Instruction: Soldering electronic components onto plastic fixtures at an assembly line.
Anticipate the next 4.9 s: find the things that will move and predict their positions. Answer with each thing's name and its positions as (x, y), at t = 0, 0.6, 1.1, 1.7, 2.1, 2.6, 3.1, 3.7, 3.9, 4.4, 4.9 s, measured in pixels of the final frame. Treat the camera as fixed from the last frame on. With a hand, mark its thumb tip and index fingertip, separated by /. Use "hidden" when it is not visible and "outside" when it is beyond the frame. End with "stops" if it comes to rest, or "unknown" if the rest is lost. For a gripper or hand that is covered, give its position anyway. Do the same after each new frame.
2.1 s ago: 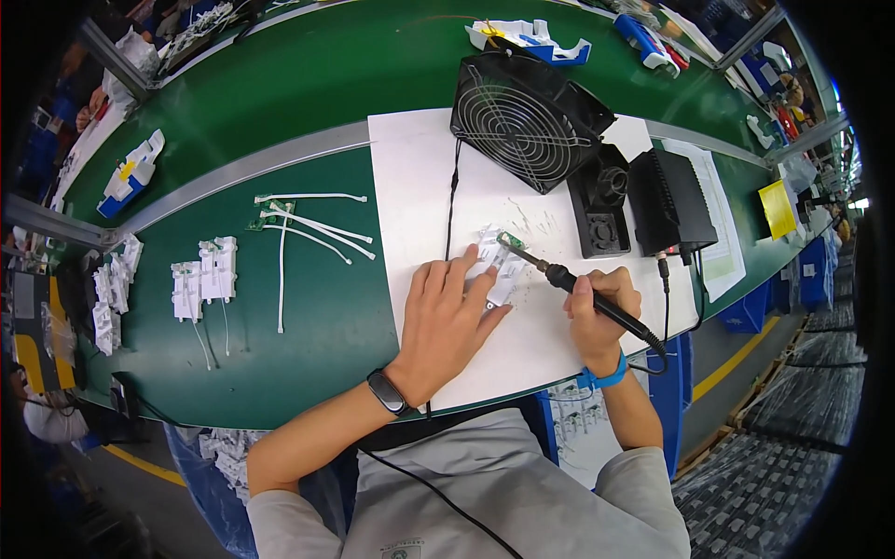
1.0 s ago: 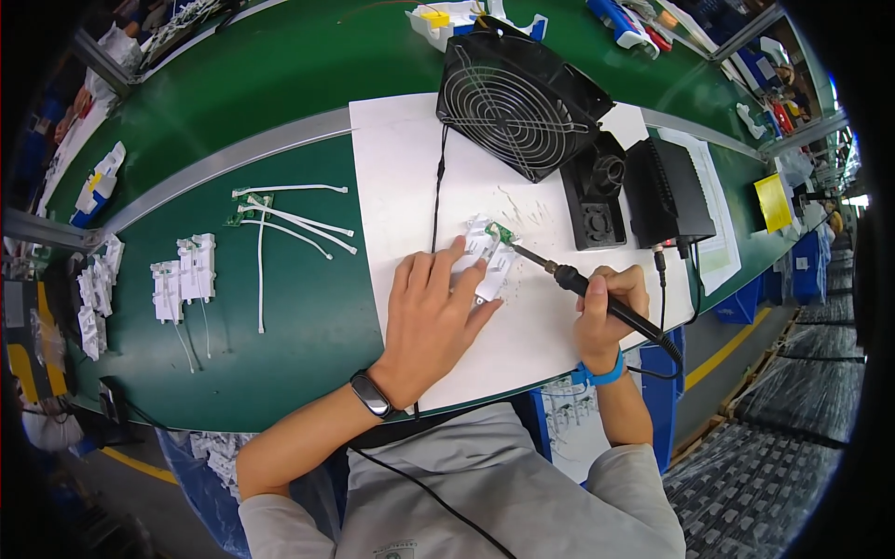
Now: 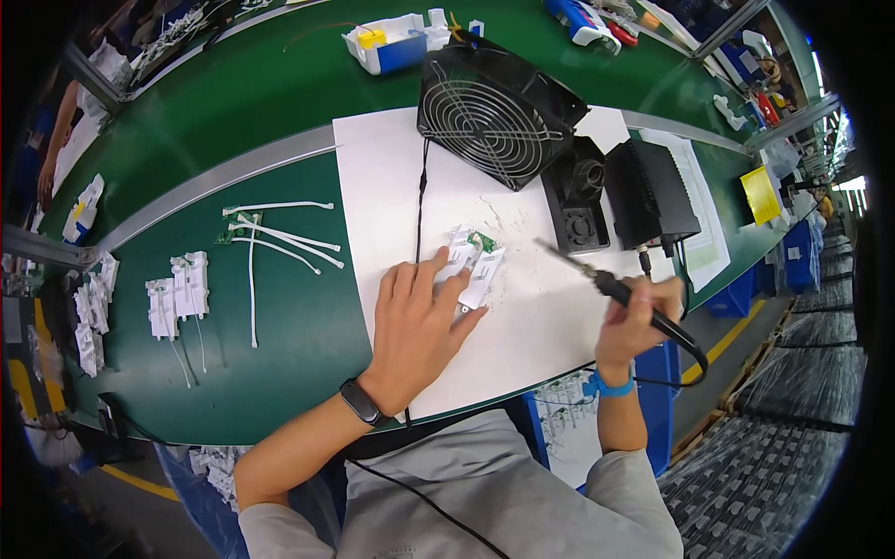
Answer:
black soldering iron: (626, 295) (616, 187) (604, 173) stops
white plastic fixture with circuit board: (471, 267) (463, 266) (400, 254) (149, 337) (156, 328) stops
white plastic fixture: (85, 306) (85, 306) (85, 306) (85, 306) (85, 306) (90, 307) (99, 295) (165, 336) (198, 352) (225, 390) (242, 387)
small green circuit board with white cable: hidden hidden hidden hidden hidden (254, 220) (286, 182) (237, 283) (235, 304) (254, 351) (278, 354)
left hand: (472, 310)/(461, 274) (469, 310)/(455, 273) (393, 308)/(377, 264) (164, 360)/(144, 346) (127, 324)/(110, 313) (112, 322)/(102, 310) (88, 317)/(85, 313) (122, 319)/(141, 315) (152, 341)/(160, 332) (248, 374)/(193, 386) (266, 368)/(205, 381)
right hand: (646, 274)/(640, 290) (586, 166)/(595, 169) (547, 251)/(554, 229) (263, 286)/(251, 263) (233, 231)/(234, 228) (265, 226)/(252, 219) (298, 192)/(300, 187) (252, 283)/(251, 273) (248, 311)/(250, 303) (265, 357)/(272, 361) (287, 354)/(287, 365)

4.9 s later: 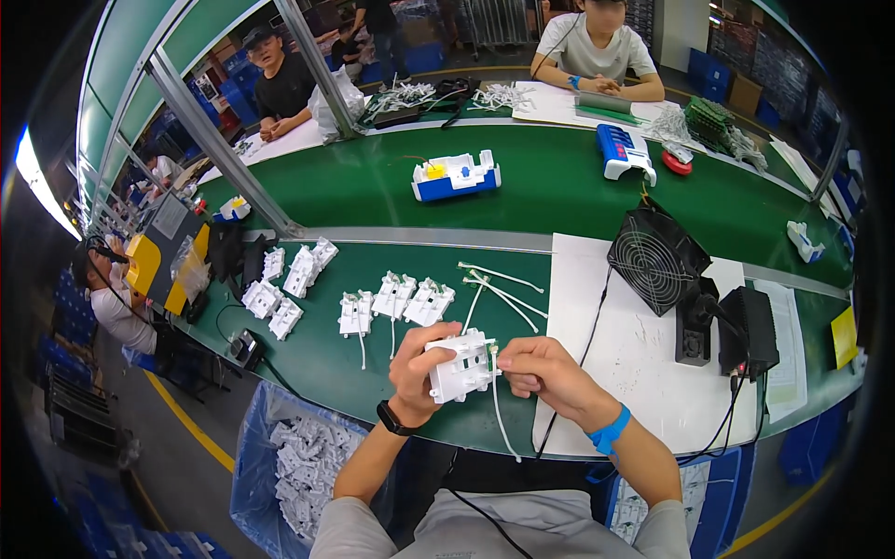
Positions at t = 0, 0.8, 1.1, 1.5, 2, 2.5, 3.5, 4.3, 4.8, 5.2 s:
black soldering iron: (717, 310) (717, 310) (717, 310) (717, 310) (717, 310) (717, 310) (723, 325) (717, 320) (744, 346) (702, 382)
white plastic fixture: (461, 366) (462, 380) (469, 388) (514, 371) (537, 344) (590, 314) (634, 364) (625, 356) (629, 357) (626, 364)
small green circuit board with white cable: (494, 358) (494, 374) (493, 384) (536, 359) (560, 328) (580, 299) (631, 360) (632, 351) (633, 355) (624, 365)
left hand: (479, 364)/(445, 348) (472, 370)/(442, 358) (481, 379)/(453, 365) (479, 361)/(489, 319) (539, 332)/(536, 309) (581, 312)/(570, 282) (625, 364)/(634, 341) (625, 355)/(634, 336) (624, 358)/(636, 330) (611, 384)/(624, 343)
right hand: (501, 360)/(495, 368) (499, 379)/(499, 385) (495, 381)/(482, 371) (545, 367)/(531, 340) (566, 350)/(565, 327) (597, 364)/(591, 345) (709, 308)/(713, 306) (713, 309)/(714, 307) (739, 324)/(736, 332) (706, 369)/(701, 374)

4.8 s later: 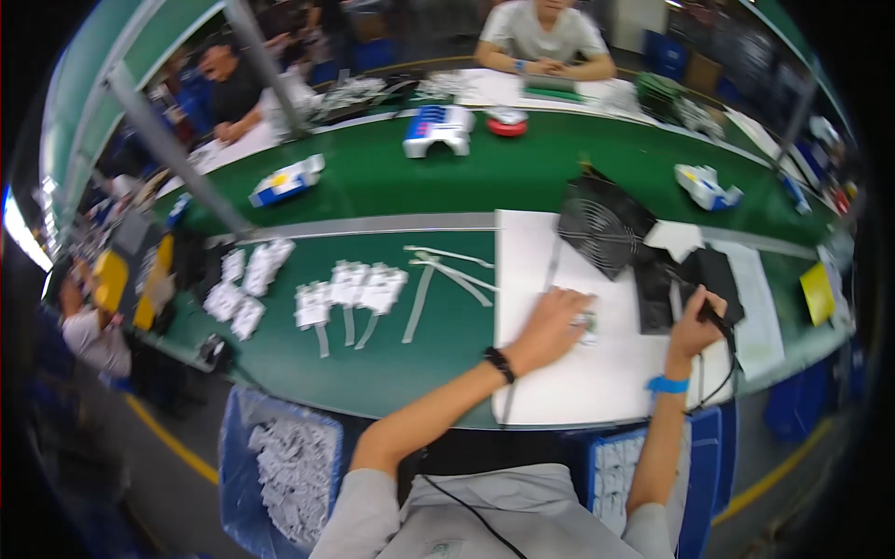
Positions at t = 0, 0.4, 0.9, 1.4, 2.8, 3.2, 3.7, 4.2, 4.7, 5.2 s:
black soldering iron: (706, 307) (667, 344) (647, 343) (643, 344) (647, 351) (645, 352) (638, 352) (670, 330) (642, 336) (622, 342)
white plastic fixture: (583, 324) (571, 335) (574, 334) (574, 334) (569, 329) (569, 330) (564, 330) (577, 325) (566, 322) (564, 324)
small green circuit board with white cable: (590, 323) (581, 334) (583, 334) (583, 334) (579, 332) (579, 333) (574, 332) (586, 318) (577, 312) (576, 311)
left hand: (581, 326)/(591, 298) (570, 353)/(578, 312) (567, 354)/(582, 332) (566, 354)/(581, 333) (558, 349)/(580, 326) (559, 349)/(580, 327) (555, 350)/(578, 326) (573, 350)/(579, 319) (557, 356)/(564, 326) (557, 357)/(564, 328)
right hand: (699, 286)/(697, 294) (668, 332)/(664, 337) (641, 335)/(643, 341) (638, 336)/(641, 343) (638, 343)/(640, 351) (640, 344)/(641, 351) (636, 344)/(639, 353) (678, 328)/(675, 325) (638, 330)/(643, 331) (614, 340)/(621, 338)

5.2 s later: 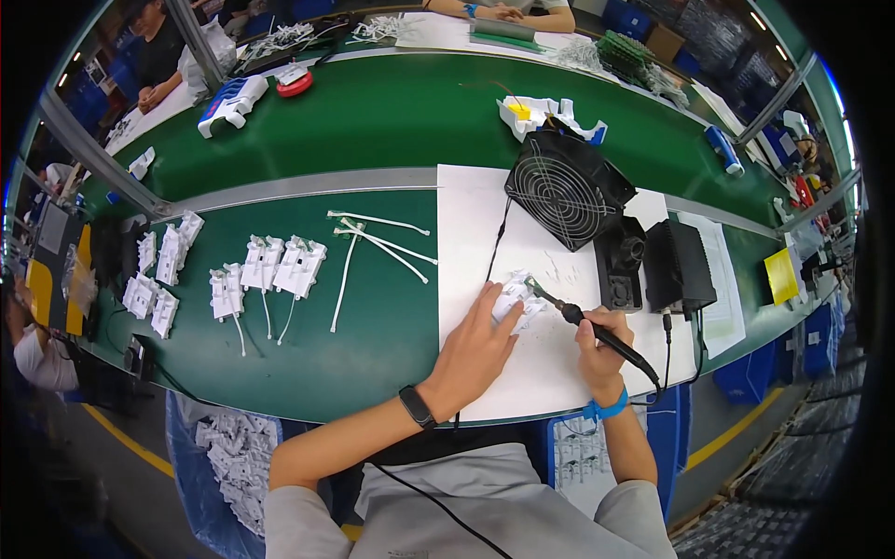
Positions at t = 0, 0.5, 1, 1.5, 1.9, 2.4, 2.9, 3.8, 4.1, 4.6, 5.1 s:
black soldering iron: (587, 323) (575, 327) (572, 328) (603, 331) (594, 337) (594, 340) (672, 286) (646, 251) stops
white plastic fixture: (519, 300) (519, 301) (519, 298) (522, 297) (521, 296) (522, 297) (521, 297) (408, 280) (188, 334) (221, 316) (221, 316)
small green circuit board with white cable: (533, 285) (534, 286) (534, 286) (535, 286) (536, 284) (536, 285) (532, 285) (412, 253) (185, 316) (214, 299) (214, 299)
small green circuit board with white cable: hidden hidden hidden hidden hidden hidden hidden hidden hidden (349, 223) (367, 164)
left hand: (511, 338)/(519, 305) (512, 337)/(520, 305) (513, 338)/(518, 304) (510, 338)/(520, 305) (511, 337)/(521, 304) (511, 337)/(521, 304) (508, 337)/(516, 305) (411, 329)/(401, 286) (203, 352)/(181, 337) (191, 330)/(161, 316) (181, 310)/(166, 304)
right hand: (576, 319)/(585, 317) (560, 327)/(574, 321) (560, 329)/(573, 326) (597, 325)/(604, 327) (587, 332)/(597, 335) (590, 335)/(599, 337) (673, 279)/(672, 286) (606, 304)/(608, 299) (412, 302)/(414, 280) (357, 229)/(354, 220) (366, 166)/(368, 164)

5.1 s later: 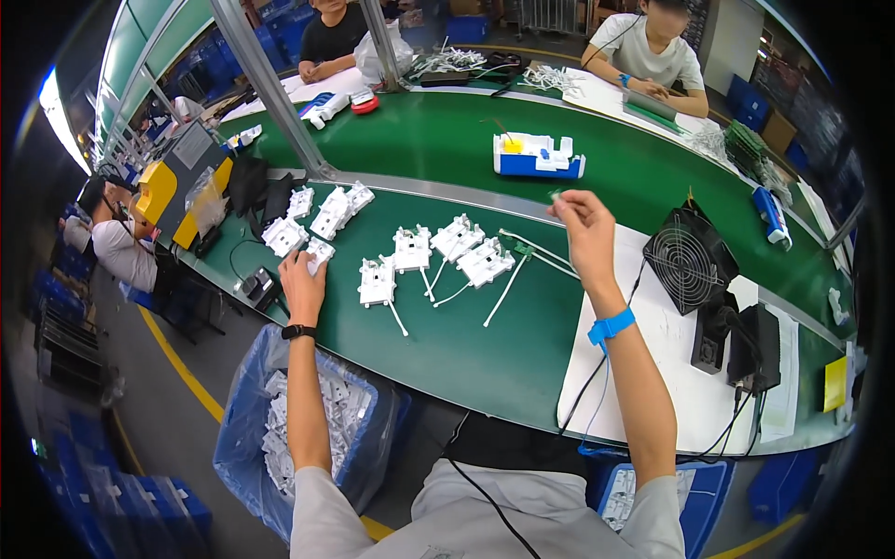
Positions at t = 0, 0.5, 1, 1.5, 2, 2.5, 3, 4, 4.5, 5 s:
black soldering iron: (736, 324) (736, 324) (736, 324) (736, 324) (736, 324) (736, 324) (735, 329) (755, 352) (730, 376) (712, 365)
white plastic fixture: (317, 254) (345, 266) (419, 293) (444, 313) (488, 256) (615, 281) (630, 348) (640, 341) stops
small green circuit board with white cable: (557, 198) (545, 209) (447, 281) (466, 299) (506, 248) (623, 276) (638, 349) (645, 342) stops
left hand: (321, 264)/(308, 254) (358, 281)/(314, 250) (430, 310)/(412, 275) (464, 324)/(445, 286) (499, 257)/(484, 242) (620, 284)/(613, 262) (633, 354)/(641, 323) (635, 341)/(649, 323) (629, 362)/(652, 333) (625, 359)/(649, 343)
right hand: (557, 199)/(556, 199) (550, 218)/(550, 222) (453, 283)/(460, 289) (467, 311)/(463, 295) (550, 262)/(540, 256) (615, 333)/(611, 314) (713, 332)/(723, 336) (742, 333)/(744, 337) (711, 367)/(717, 370) (695, 363)/(700, 365)

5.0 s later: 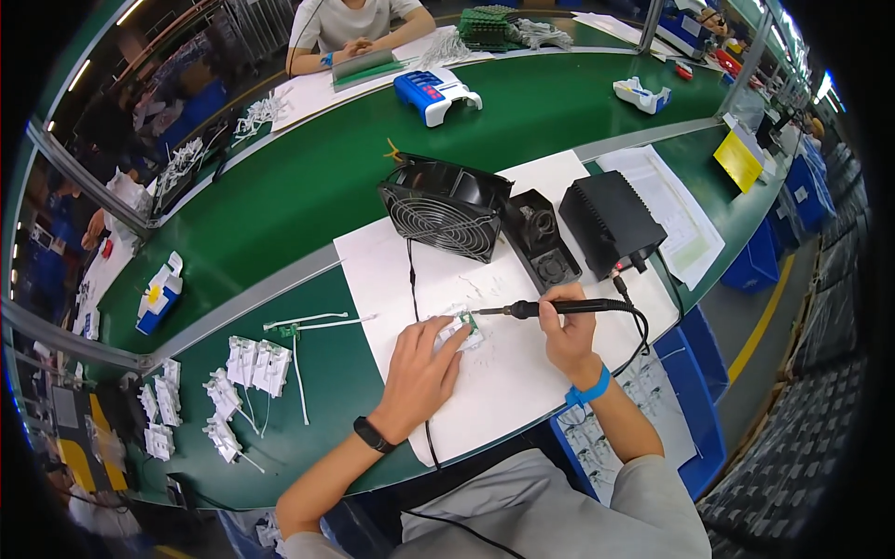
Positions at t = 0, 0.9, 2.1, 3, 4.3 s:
black soldering iron: (548, 307) (545, 309) (539, 305) (536, 314) (583, 278)
right hand: (537, 303)/(544, 300) (540, 305)/(546, 303) (532, 308)/(539, 304) (534, 314)/(543, 312) (600, 263)/(597, 258)

